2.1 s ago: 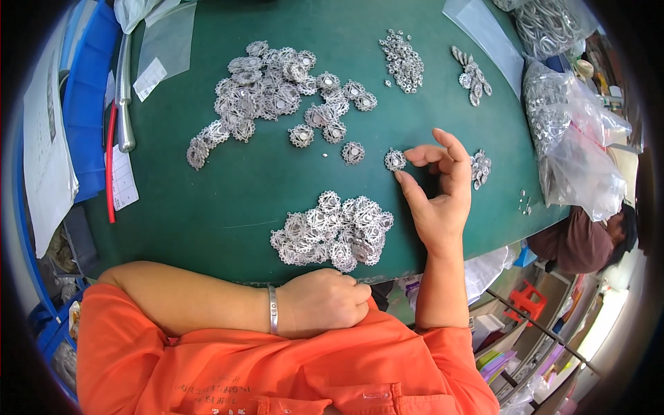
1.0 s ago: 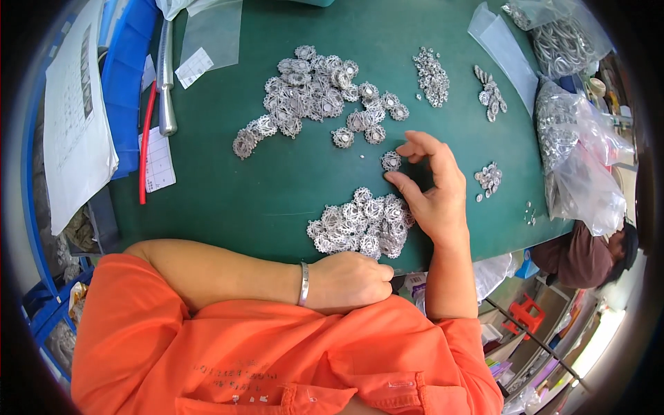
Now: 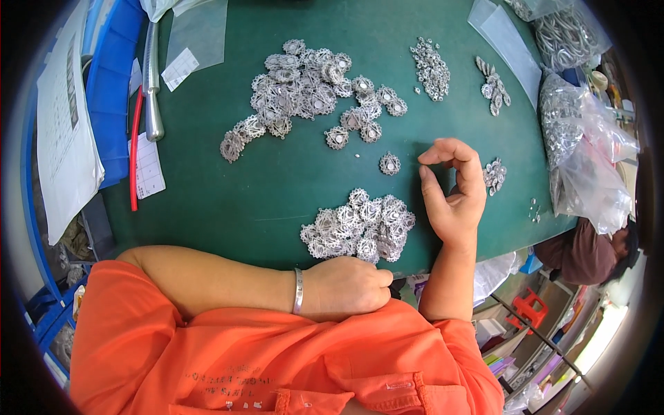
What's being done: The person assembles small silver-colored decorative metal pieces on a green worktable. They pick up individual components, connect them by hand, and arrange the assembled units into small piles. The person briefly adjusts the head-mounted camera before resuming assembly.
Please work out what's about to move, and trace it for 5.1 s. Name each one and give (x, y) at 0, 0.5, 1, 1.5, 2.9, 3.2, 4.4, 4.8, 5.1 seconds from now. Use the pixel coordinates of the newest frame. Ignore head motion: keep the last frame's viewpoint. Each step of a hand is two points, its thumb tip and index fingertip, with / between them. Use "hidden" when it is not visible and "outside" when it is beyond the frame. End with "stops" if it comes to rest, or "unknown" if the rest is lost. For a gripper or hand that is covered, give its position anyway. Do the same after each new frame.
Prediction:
silver filigree ornament: (370, 132) (370, 132) (370, 132) (370, 132) hidden hidden (387, 140) stops
left hand: (370, 303)/(367, 298) (371, 305)/(369, 297) (372, 305)/(369, 297) (372, 303)/(369, 297) (377, 275)/(376, 270) (391, 262)/(388, 255) (295, 141)/(299, 127) (294, 144)/(298, 129) unknown
right hand: (426, 169)/(437, 142) (397, 179)/(416, 145) (400, 178)/(417, 145) (430, 163)/(427, 145) (370, 143)/(375, 133) (382, 141)/(386, 135) (396, 153)/(408, 126) (397, 154)/(408, 127) (421, 127)/(424, 110)

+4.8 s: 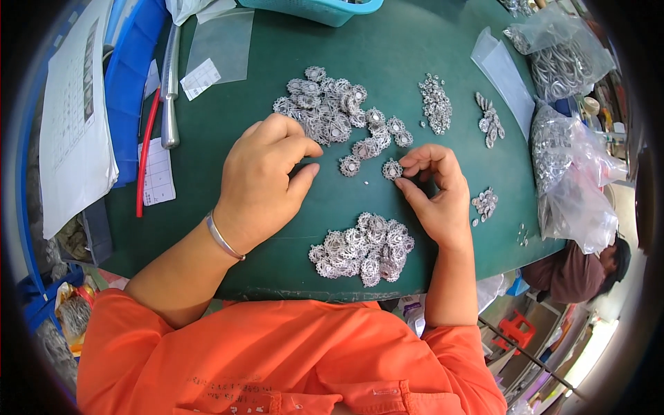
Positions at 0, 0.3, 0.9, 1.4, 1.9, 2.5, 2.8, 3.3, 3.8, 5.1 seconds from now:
silver filigree ornament: (404, 138) (404, 138) (404, 138) (411, 165) (412, 166) (411, 165) (411, 165) (411, 165) (417, 165) hidden
right hand: (398, 182)/(411, 158) (422, 158)/(427, 142) (441, 167)/(448, 155) (409, 180)/(427, 153) (409, 179)/(429, 152) (433, 172)/(441, 158) (419, 182)/(437, 155) (439, 164)/(440, 156) (425, 169)/(429, 161) (402, 175)/(414, 164)

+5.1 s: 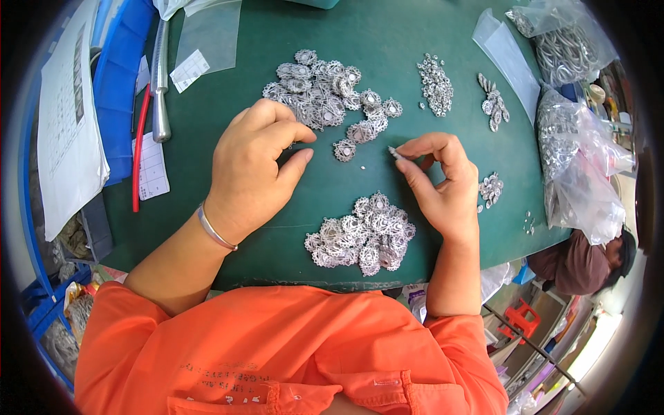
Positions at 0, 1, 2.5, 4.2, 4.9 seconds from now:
silver filigree ornament: (395, 154) (415, 148) hidden hidden hidden
silver filigree ornament: hidden hidden (401, 132) (414, 133) (413, 154)
right hand: (402, 160)/(414, 148) (427, 147)/(437, 143) (435, 133)/(428, 114) (419, 144)/(424, 131) (420, 163)/(425, 153)

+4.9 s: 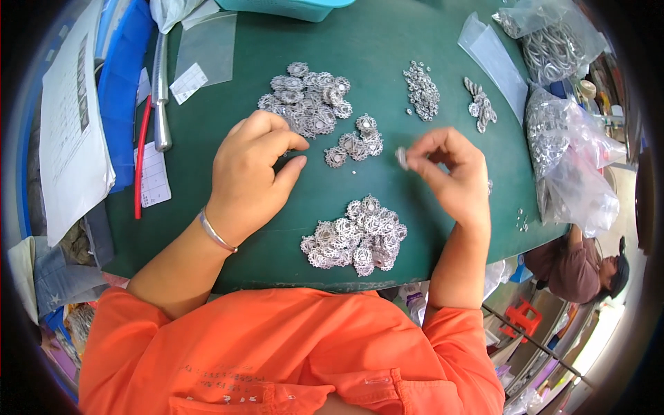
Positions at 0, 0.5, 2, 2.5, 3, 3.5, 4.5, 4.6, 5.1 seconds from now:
silver filigree ornament: hidden hidden (406, 152) (399, 160) (408, 164) (408, 164) (408, 164) (408, 164) (401, 174)
left hand: (292, 160)/(298, 147) (298, 159)/(302, 145) (295, 160)/(298, 149) (292, 160)/(298, 146) (289, 158)/(293, 144) (279, 156)/(282, 145) (290, 158)/(295, 144) (290, 158)/(296, 144) (295, 161)/(300, 147)
right hand: (408, 166)/(413, 156) (376, 177)/(369, 163) (413, 162)/(418, 145) (405, 165)/(412, 151) (412, 160)/(410, 146) (392, 180)/(392, 170) (443, 161)/(423, 148) (442, 160)/(422, 147) (408, 173)/(407, 165)

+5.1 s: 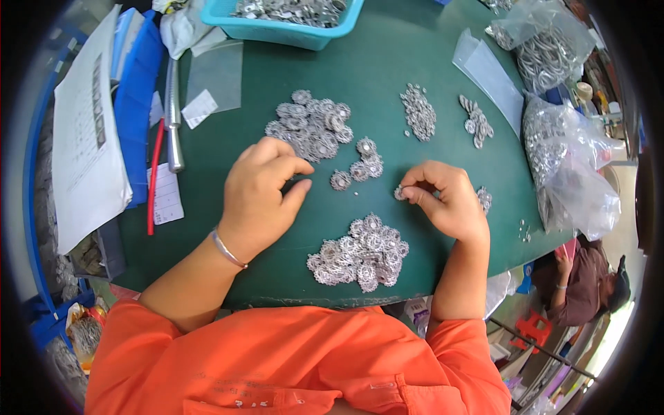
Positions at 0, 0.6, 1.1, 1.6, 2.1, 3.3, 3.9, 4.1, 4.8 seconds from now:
silver filigree ornament: (400, 193) (400, 194) (400, 194) (400, 194) (362, 195) hidden hidden hidden hidden
silver filigree ornament: hidden (396, 158) (411, 162) hidden hidden hidden hidden hidden hidden
pile of silver filigree ornaments: (310, 127) (310, 127) (310, 127) (310, 127) (310, 127) (331, 129) (323, 117) stops
left hand: (301, 183)/(305, 171) (303, 179)/(306, 168) (301, 180)/(304, 169) (303, 181)/(306, 170) (294, 160)/(298, 147) (334, 167)/(322, 117) (317, 181)/(305, 123) (319, 160)/(317, 132) (330, 169)/(331, 150)
right hand: (409, 192)/(407, 185) (406, 165)/(408, 161) (442, 156)/(433, 146) (379, 150)/(380, 135) (372, 203)/(370, 189) (375, 159)/(383, 147) (341, 178)/(345, 159) (343, 164)/(343, 159) (372, 154)/(370, 143)

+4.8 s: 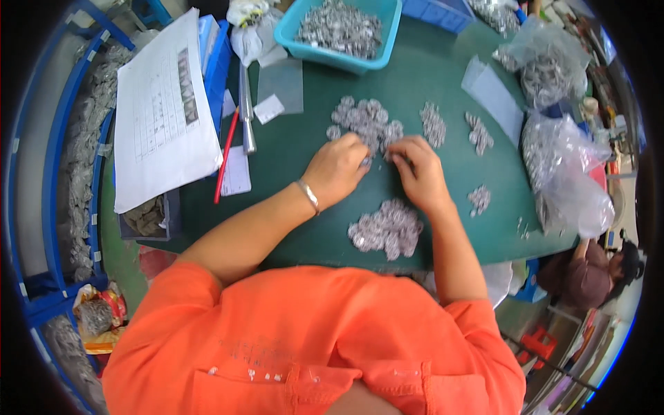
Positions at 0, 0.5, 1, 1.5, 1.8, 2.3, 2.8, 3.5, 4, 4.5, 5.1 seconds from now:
silver filigree ornament: hidden hidden hidden hidden (407, 167) (407, 167) (413, 187) (418, 188) hidden hidden hidden
silver filigree ornament: hidden hidden hidden hidden (398, 164) (398, 164) (398, 164) (398, 164) (399, 162) (416, 190) (416, 190)
left hand: (365, 169)/(367, 155) (354, 150)/(362, 134) (366, 167)/(370, 148) (351, 154)/(350, 140) (346, 157)/(349, 141) (345, 160)/(348, 143) (343, 160)/(347, 144) (344, 161)/(348, 145) (346, 162)/(349, 145) (345, 163)/(349, 146) (362, 177)/(361, 135)
right hand: (397, 159)/(395, 151) (394, 169)/(398, 160) (388, 160)/(387, 152) (408, 165)/(404, 158) (425, 171)/(424, 162) (428, 196)/(430, 187) (415, 197)/(429, 182) (418, 198)/(437, 185) (403, 165)/(406, 158) (397, 161)/(401, 151) (388, 148)/(388, 133)

